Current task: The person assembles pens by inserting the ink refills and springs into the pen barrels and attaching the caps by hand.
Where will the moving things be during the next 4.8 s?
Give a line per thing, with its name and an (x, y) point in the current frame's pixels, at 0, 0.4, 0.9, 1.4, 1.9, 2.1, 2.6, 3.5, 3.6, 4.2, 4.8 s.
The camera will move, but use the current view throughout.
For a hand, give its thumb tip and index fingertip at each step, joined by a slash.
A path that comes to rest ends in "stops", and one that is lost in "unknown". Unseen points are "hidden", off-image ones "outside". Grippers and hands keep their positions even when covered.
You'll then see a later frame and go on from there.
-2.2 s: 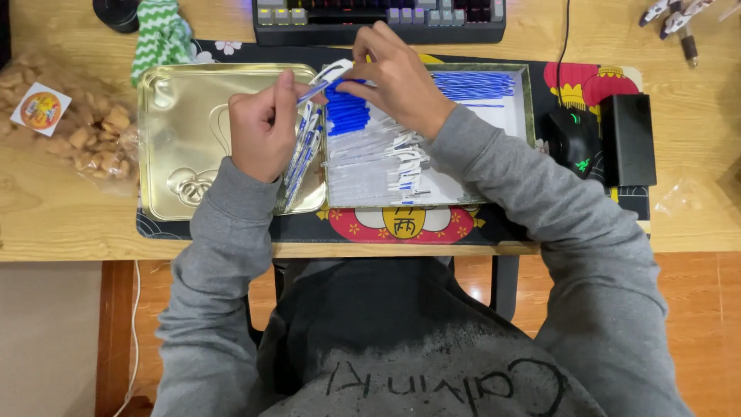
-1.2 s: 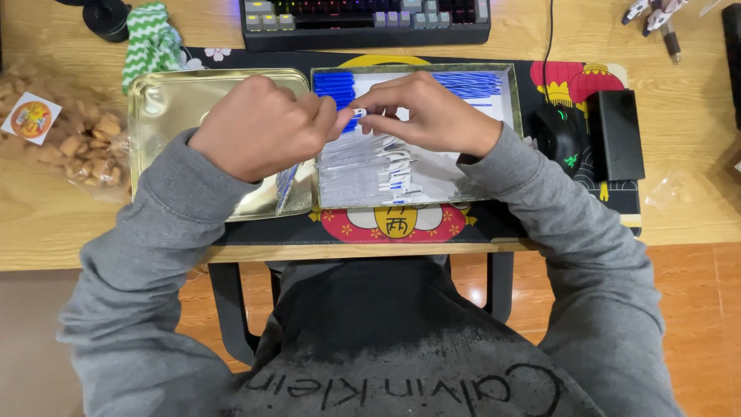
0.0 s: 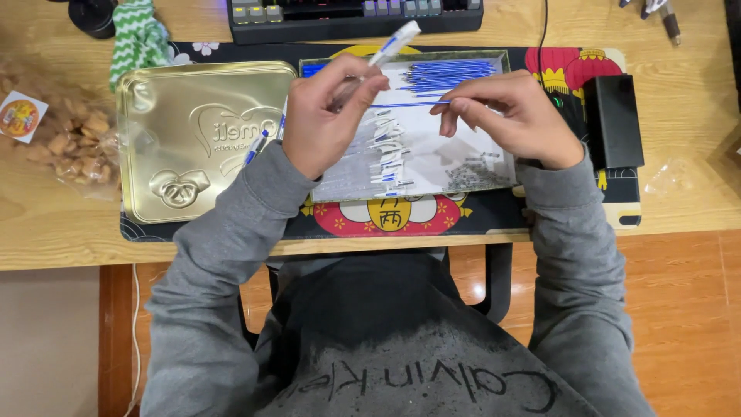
clear pen barrel with white clip: (380, 58) (357, 44) (362, 50) (353, 47) (385, 79) (396, 97) (414, 128) (353, 147) (354, 150) hidden hidden
thin blue ink refill: (415, 104) (456, 108) (447, 123) hidden hidden hidden hidden hidden hidden hidden hidden
left hand: (384, 84)/(383, 86) (361, 66)/(370, 72) (364, 73)/(373, 77) (359, 70)/(365, 76) (387, 100)/(394, 100) (398, 113)/(405, 94) (425, 140)/(429, 102) (353, 151)/(359, 143) (355, 156)/(360, 148) (359, 160)/(364, 136) (352, 150)/(356, 132)
right hand: (449, 103)/(441, 123) (479, 103)/(480, 97) (441, 109)/(440, 100) (444, 117)/(445, 117) (426, 120)/(424, 107) (390, 151)/(390, 131) (402, 149)/(404, 147) (491, 163)/(490, 162) (490, 166)/(491, 165) (392, 140)/(382, 120) (371, 122)/(363, 113)

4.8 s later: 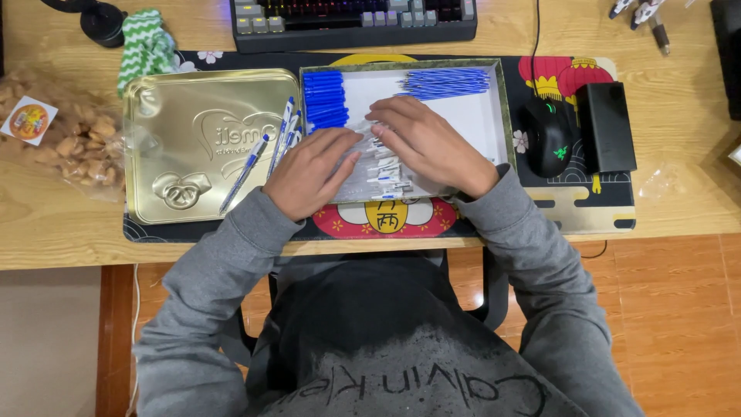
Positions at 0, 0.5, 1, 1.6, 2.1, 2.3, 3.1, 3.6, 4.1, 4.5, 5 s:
clear pen with white clip: (244, 174) (244, 174) (244, 174) (244, 174) (244, 174) (244, 174) (244, 174) (244, 174) (244, 174) (251, 152) (253, 145)
left hand: (356, 157)/(360, 140) (356, 156)/(361, 139) (353, 159)/(357, 140) (352, 154)/(355, 139) (354, 158)/(361, 139) (352, 152)/(356, 141) (353, 157)/(357, 143) (356, 155)/(360, 139) (357, 151)/(362, 140) (268, 143)/(250, 123) (266, 133)/(265, 131)
right hand: (375, 130)/(367, 121) (377, 127)/(372, 125) (385, 119)/(377, 116) (374, 125)/(372, 128) (370, 124)/(373, 129) (370, 129)/(368, 130) (380, 152)/(372, 149) (370, 151)/(365, 141) (376, 139)/(368, 131) (398, 114)/(381, 116) (386, 121)/(372, 124)

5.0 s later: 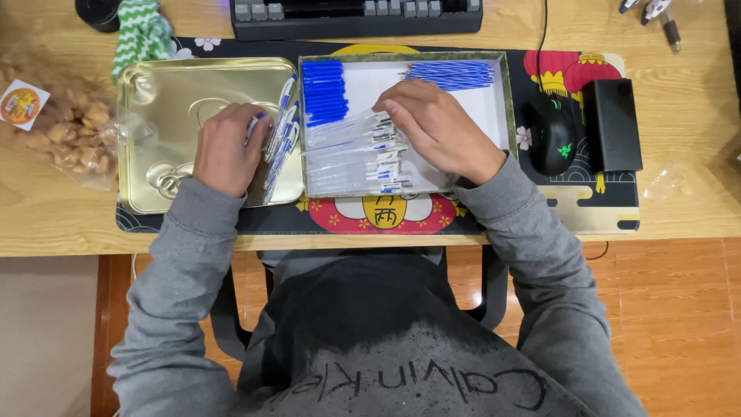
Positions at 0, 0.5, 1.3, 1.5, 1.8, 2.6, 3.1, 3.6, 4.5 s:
clear pen with white clip: (254, 127) (330, 99) (402, 75) (397, 68) (389, 57) (363, 89) (367, 96) (361, 102) (368, 102)
blue pen cap: hidden hidden (439, 52) (440, 41) (432, 24) (391, 59) (395, 67) (397, 72) (391, 79)
left hand: (267, 118)/(266, 116) (360, 78)/(368, 34) (381, 90)/(386, 73) (377, 87)/(382, 66) (369, 80)/(380, 60) (363, 112)/(371, 94) (363, 117)/(375, 98) (368, 116)/(372, 97) (370, 122)/(368, 108)
right hand: (389, 105)/(375, 110) (358, 104)/(359, 110) (450, 46)/(432, 71) (466, 43)/(429, 64) (460, 52)/(423, 66) (391, 123)/(378, 130) (388, 126)/(379, 132) (385, 137)/(377, 141) (372, 132)/(372, 143)

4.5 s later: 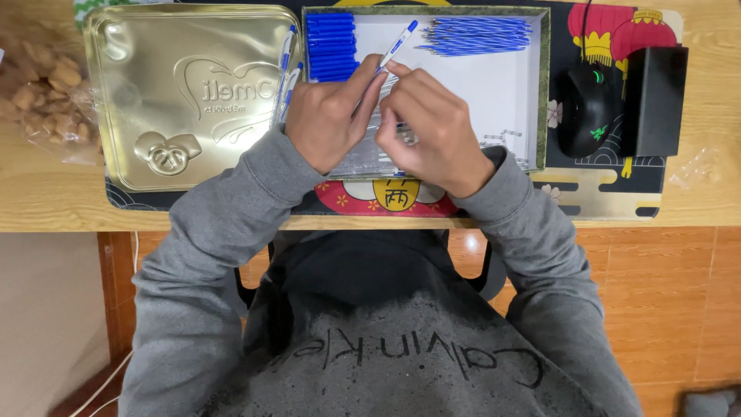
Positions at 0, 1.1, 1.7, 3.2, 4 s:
clear pen with white clip: (383, 63) (267, 63) (303, 100) (293, 24) (368, 58)
thin blue ink refill: hidden hidden hidden (524, 36) (503, 50)
blue pen cap: (412, 25) (376, 15) (358, 36) hidden hidden
left hand: (383, 82)/(380, 64) (266, 68)/(285, 70) (306, 108)/(313, 89) (325, 60)/(293, 24) (372, 73)/(375, 50)
right hand: (387, 102)/(386, 115) (403, 22)/(423, 25) (354, 55)/(364, 27) (545, 47)/(524, 58) (505, 79)/(510, 75)

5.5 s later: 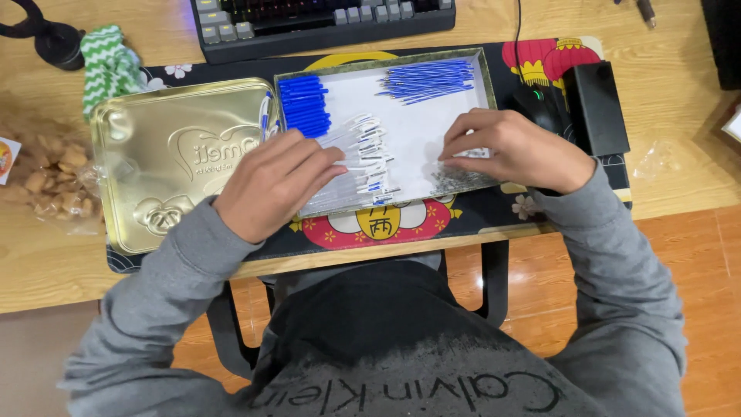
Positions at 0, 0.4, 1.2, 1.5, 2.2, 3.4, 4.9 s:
clear pen with white clip: (264, 118) (264, 118) (264, 118) (257, 120) (314, 96) (335, 118) (197, 134)
blue pen cap: hidden hidden hidden hidden hidden (375, 90) (320, 81)
left hand: (338, 168)/(341, 162) (346, 182)/(353, 174) (269, 152)/(251, 144) (264, 142)/(247, 153) (310, 131)/(315, 139) (316, 151)/(312, 131) (182, 156)/(206, 174)
right hand: (450, 156)/(438, 156) (440, 162)/(436, 158) (395, 171)/(391, 156) (397, 172)/(390, 157) (323, 165)/(326, 162) (372, 68)/(387, 73) (337, 81)/(336, 76)

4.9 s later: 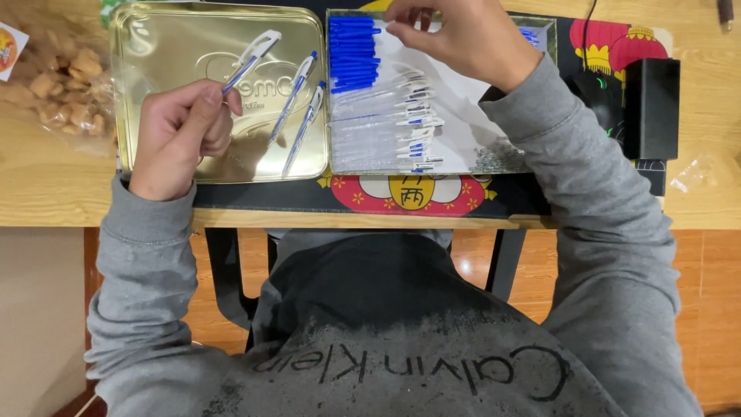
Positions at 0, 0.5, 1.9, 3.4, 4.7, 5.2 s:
clear pen with white clip: (243, 67) (272, 77) (356, 87) (339, 32) hidden outside
thin blue ink refill: hidden hidden (428, 78) (498, 89) (494, 106) (494, 106)
left hand: (219, 90)/(240, 116) (242, 92)/(260, 121) (301, 71)/(323, 73) (349, 77)/(344, 87) (228, 22)/(254, 49) (229, 15)/(260, 47)
right hand: (396, 34)/(395, 29) (368, 68)/(371, 68) (421, 95)/(398, 76) (511, 78)/(513, 64) (328, 99)/(337, 92) (327, 101)/(331, 92)

